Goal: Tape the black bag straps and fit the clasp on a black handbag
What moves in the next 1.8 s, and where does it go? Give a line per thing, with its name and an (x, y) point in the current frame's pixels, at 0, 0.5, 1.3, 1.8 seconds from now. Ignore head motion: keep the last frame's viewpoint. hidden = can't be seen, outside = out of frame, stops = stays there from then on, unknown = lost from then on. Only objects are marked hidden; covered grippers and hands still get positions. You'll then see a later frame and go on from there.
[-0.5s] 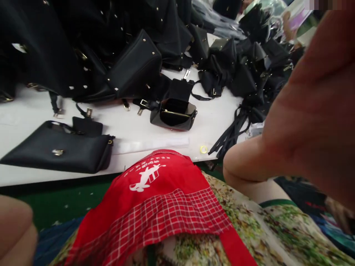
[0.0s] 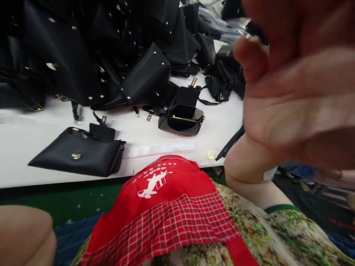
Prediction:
small black handbag with gold clasp: (181, 119) (181, 119) (191, 129) (185, 119)

